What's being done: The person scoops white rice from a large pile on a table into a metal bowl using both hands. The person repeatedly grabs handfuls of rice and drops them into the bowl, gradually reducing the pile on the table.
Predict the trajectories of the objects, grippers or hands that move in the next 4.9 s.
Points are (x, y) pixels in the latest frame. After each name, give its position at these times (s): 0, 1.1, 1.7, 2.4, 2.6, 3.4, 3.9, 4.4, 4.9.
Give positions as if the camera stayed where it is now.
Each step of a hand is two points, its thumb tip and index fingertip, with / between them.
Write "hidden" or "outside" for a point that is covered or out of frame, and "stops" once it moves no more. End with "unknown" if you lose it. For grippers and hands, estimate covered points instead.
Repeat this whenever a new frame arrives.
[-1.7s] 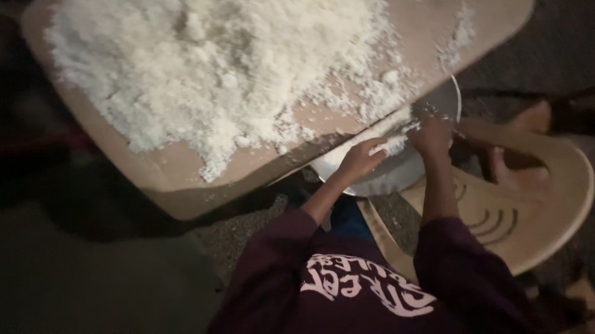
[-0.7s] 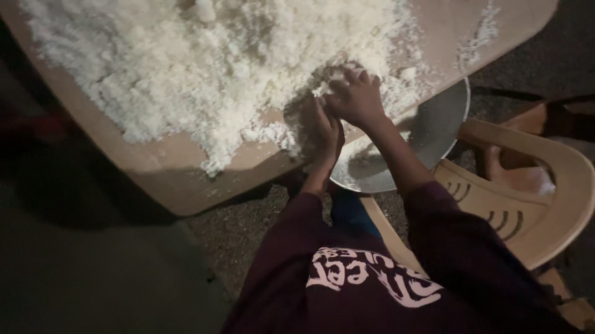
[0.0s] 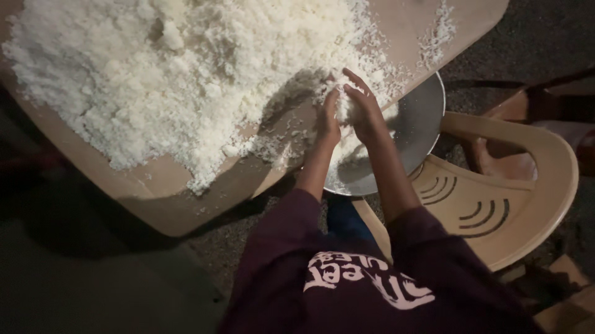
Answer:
white cooked rice: (342, 97) (359, 99) (360, 91) (406, 154) (402, 147) (357, 118) (328, 131) (383, 136) (391, 149)
left hand: (335, 93)/(337, 85) (351, 86)/(356, 83) (363, 78)/(371, 82) (401, 134)/(391, 131) (403, 134)/(397, 127) (340, 161)/(335, 150) (311, 136)/(288, 125) (379, 130)/(371, 118) (384, 132)/(386, 129)
right hand: (349, 84)/(344, 69) (367, 88)/(362, 97) (381, 73)/(369, 69) (410, 130)/(397, 130) (411, 129)/(398, 131) (411, 104)/(420, 92) (339, 106)/(334, 84) (392, 125)/(386, 117) (394, 132)/(380, 133)

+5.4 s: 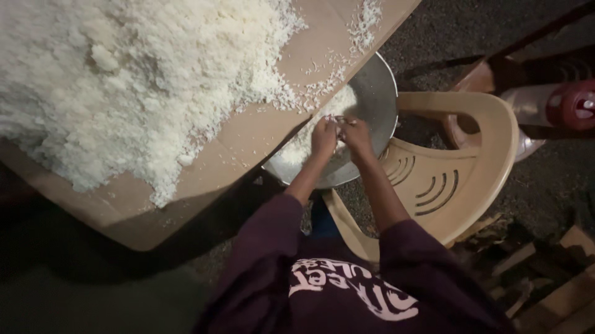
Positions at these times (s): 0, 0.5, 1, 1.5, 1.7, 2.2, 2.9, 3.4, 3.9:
white cooked rice: (338, 132) (346, 135) (166, 64) (202, 84) (234, 83) (257, 92) (262, 84) (275, 69) (299, 64)
left hand: (334, 116)/(336, 120) (345, 149)/(340, 121) (162, 125)/(145, 113) (210, 99)/(188, 89) (243, 105)/(212, 88) (246, 87)/(232, 82) (244, 73)/(251, 74) (246, 43)/(241, 41) (284, 46)/(263, 26)
right hand: (340, 117)/(337, 116) (352, 116)/(357, 100) (181, 57)/(182, 48) (200, 79)/(214, 63) (240, 61)/(251, 55) (266, 66)/(265, 63) (274, 79)/(273, 73) (297, 53)/(287, 47) (320, 64)/(310, 53)

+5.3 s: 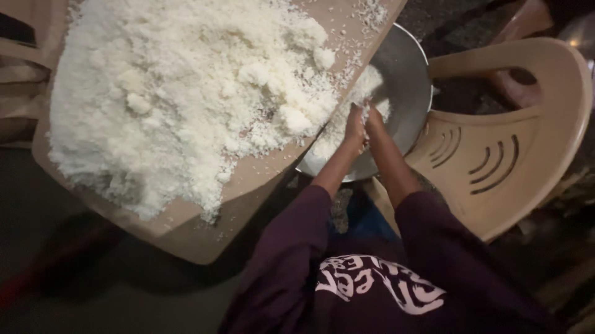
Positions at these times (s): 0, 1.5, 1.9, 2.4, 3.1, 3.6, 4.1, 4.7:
white cooked rice: (364, 113) (286, 129) (319, 125) (367, 114) (369, 116) (362, 116) (311, 46) (366, 117)
left hand: (355, 105)/(357, 106) (273, 135)/(265, 126) (310, 121)/(313, 113) (358, 108)/(363, 106) (363, 110)/(364, 110) (372, 137)/(354, 109) (335, 121)/(334, 107) (368, 110)/(376, 109)
right hand: (359, 107)/(353, 110) (292, 116)/(291, 114) (323, 118)/(318, 110) (364, 112)/(358, 111) (383, 95)/(375, 98) (365, 113)/(368, 94) (304, 48)/(302, 32) (377, 112)/(375, 106)

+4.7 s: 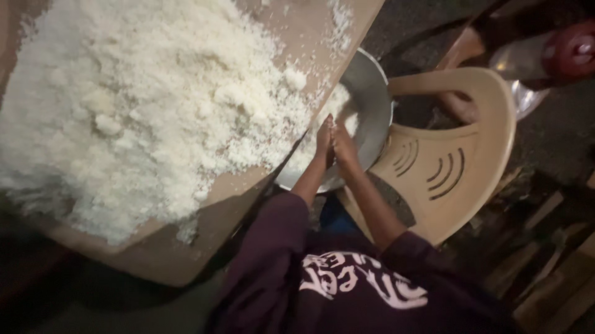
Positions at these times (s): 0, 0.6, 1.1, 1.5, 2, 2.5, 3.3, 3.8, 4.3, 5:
white cooked rice: (333, 130) (336, 129) (301, 121) (343, 131) (320, 133) (248, 128) (326, 130) (334, 143) (327, 151) (302, 127)
left hand: (334, 123)/(341, 123) (332, 129)/(324, 124) (282, 133)/(285, 125) (335, 124)/(342, 116) (322, 135)/(313, 141) (252, 153)/(260, 150) (329, 133)/(340, 134) (328, 136)/(324, 132) (331, 161)/(322, 146) (285, 141)/(295, 134)
right hand: (342, 125)/(341, 120) (345, 105)/(349, 100) (301, 124)/(299, 112) (348, 126)/(337, 122) (321, 110)/(319, 105) (246, 140)/(234, 121) (338, 135)/(332, 134) (339, 126)/(339, 130) (319, 121)/(320, 111) (292, 136)/(291, 122)

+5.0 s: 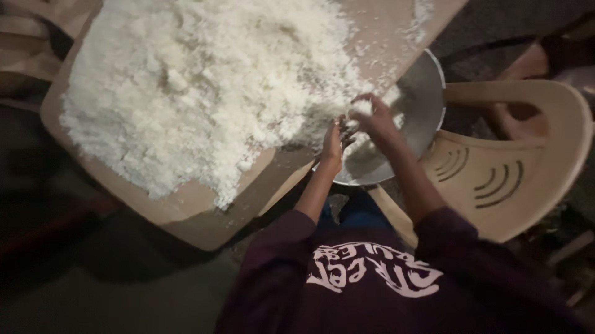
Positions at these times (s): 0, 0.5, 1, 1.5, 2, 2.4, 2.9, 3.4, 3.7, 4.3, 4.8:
white cooked rice: (358, 111) (384, 127) (398, 125) (328, 99) (262, 105) (300, 106) (333, 104) (377, 123) (381, 116) (393, 111) (394, 108)
left hand: (337, 123)/(345, 118) (383, 123)/(385, 124) (390, 117)/(388, 111) (323, 129)/(310, 116) (264, 108)/(256, 102) (270, 124)/(258, 110) (327, 102)/(315, 92) (367, 122)/(357, 110) (380, 113)/(370, 108) (382, 108)/(379, 126) (391, 103)/(386, 111)
right hand: (351, 117)/(352, 103) (395, 131)/(386, 127) (418, 117)/(412, 115) (356, 77)/(361, 67) (266, 104)/(270, 97) (321, 93)/(326, 69) (344, 90)/(336, 79) (380, 124)/(377, 119) (389, 111)/(381, 108) (410, 104)/(396, 112) (419, 99)/(405, 109)

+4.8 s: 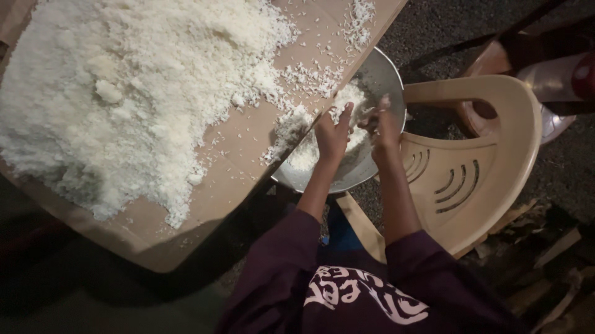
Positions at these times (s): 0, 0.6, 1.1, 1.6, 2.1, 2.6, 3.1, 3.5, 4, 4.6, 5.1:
white cooked rice: (353, 113) (353, 115) (277, 121) (251, 88) (326, 120) (351, 123) (346, 120) (352, 120) outside (310, 67) (314, 132)
left hand: (349, 108)/(346, 117) (353, 139)/(345, 107) (253, 119)/(225, 105) (238, 97)/(233, 84) (321, 132)/(323, 117) (342, 117)/(348, 120) (338, 126)/(338, 118) (352, 144)/(345, 116) (274, 138)/(245, 133) (298, 87)/(281, 68) (314, 139)/(310, 125)
right hand: (380, 102)/(367, 114) (366, 118)/(362, 111) (293, 121)/(308, 90) (253, 90)/(248, 79) (328, 121)/(322, 109) (361, 118)/(355, 118) (354, 116)/(355, 110) (355, 121)/(361, 114) outside (325, 69)/(324, 42) (322, 138)/(313, 133)

